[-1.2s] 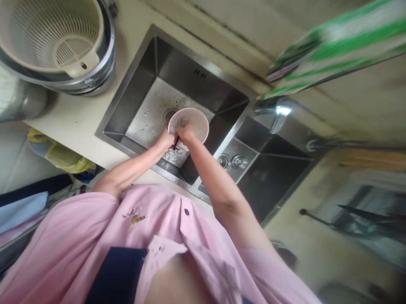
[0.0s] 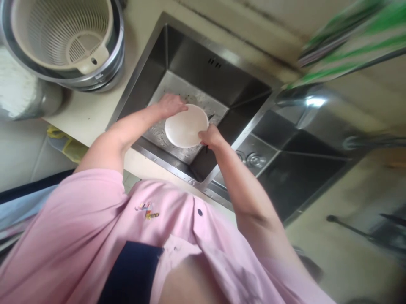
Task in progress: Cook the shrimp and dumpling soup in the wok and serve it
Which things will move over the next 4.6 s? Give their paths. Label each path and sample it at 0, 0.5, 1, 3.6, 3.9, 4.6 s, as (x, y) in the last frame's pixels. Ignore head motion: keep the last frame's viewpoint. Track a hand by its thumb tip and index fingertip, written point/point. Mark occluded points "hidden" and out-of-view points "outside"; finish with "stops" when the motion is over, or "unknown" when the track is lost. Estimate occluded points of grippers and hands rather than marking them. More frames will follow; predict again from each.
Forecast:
white bowl: (187, 126) (193, 119) (182, 134) (231, 125) (230, 124) (210, 101)
metal spoon with black handle: (209, 131) (205, 132) (202, 133) (268, 135) (267, 134) (228, 123)
left hand: (186, 110)/(181, 109) (176, 117)/(175, 123) (191, 116)/(188, 113) unknown

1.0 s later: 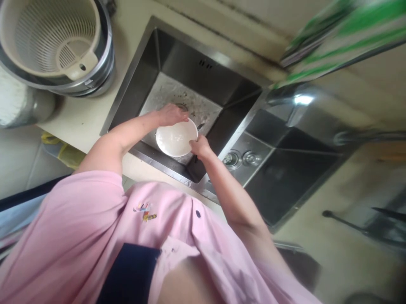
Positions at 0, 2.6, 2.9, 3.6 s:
white bowl: (176, 137) (224, 126) (224, 125) (201, 104)
metal spoon with black handle: (197, 135) (260, 135) (260, 134) (222, 125)
right hand: (189, 142)/(188, 138) (236, 145)/(242, 140) (234, 145)/(240, 138) (208, 124)/(210, 119)

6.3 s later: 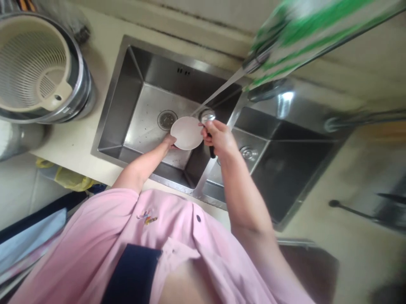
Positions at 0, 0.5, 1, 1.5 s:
metal spoon with black handle: (209, 129) (197, 109) (199, 117) (203, 111)
right hand: (205, 116)/(205, 127) (192, 112)/(195, 123) (197, 121)/(199, 130) (197, 119)/(200, 125)

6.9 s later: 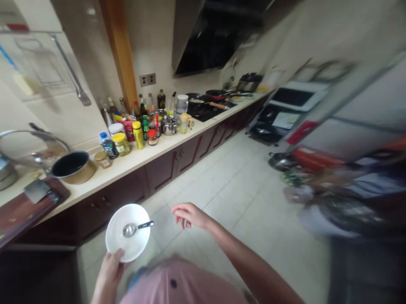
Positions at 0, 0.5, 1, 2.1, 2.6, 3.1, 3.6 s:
white bowl: hidden (195, 159) (216, 127) (212, 121) (213, 118) (212, 112) (209, 113)
metal spoon with black handle: hidden (200, 159) (220, 127) (214, 122) (215, 119) (215, 113) (212, 114)
grey dishcloth: hidden (194, 122) (194, 122) (204, 113) (201, 120) (217, 120) (225, 105)

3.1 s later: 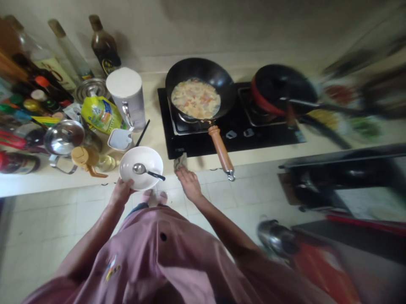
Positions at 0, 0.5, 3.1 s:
white bowl: (141, 168) (152, 156) (144, 156)
metal spoon with black handle: (147, 171) (158, 159) (146, 160)
grey dishcloth: (181, 162) (215, 146) (196, 159)
left hand: (136, 181)/(135, 174) (147, 168)/(142, 158) (57, 130)/(61, 130)
right hand: (181, 178)/(175, 171) (213, 151)/(212, 142) unknown

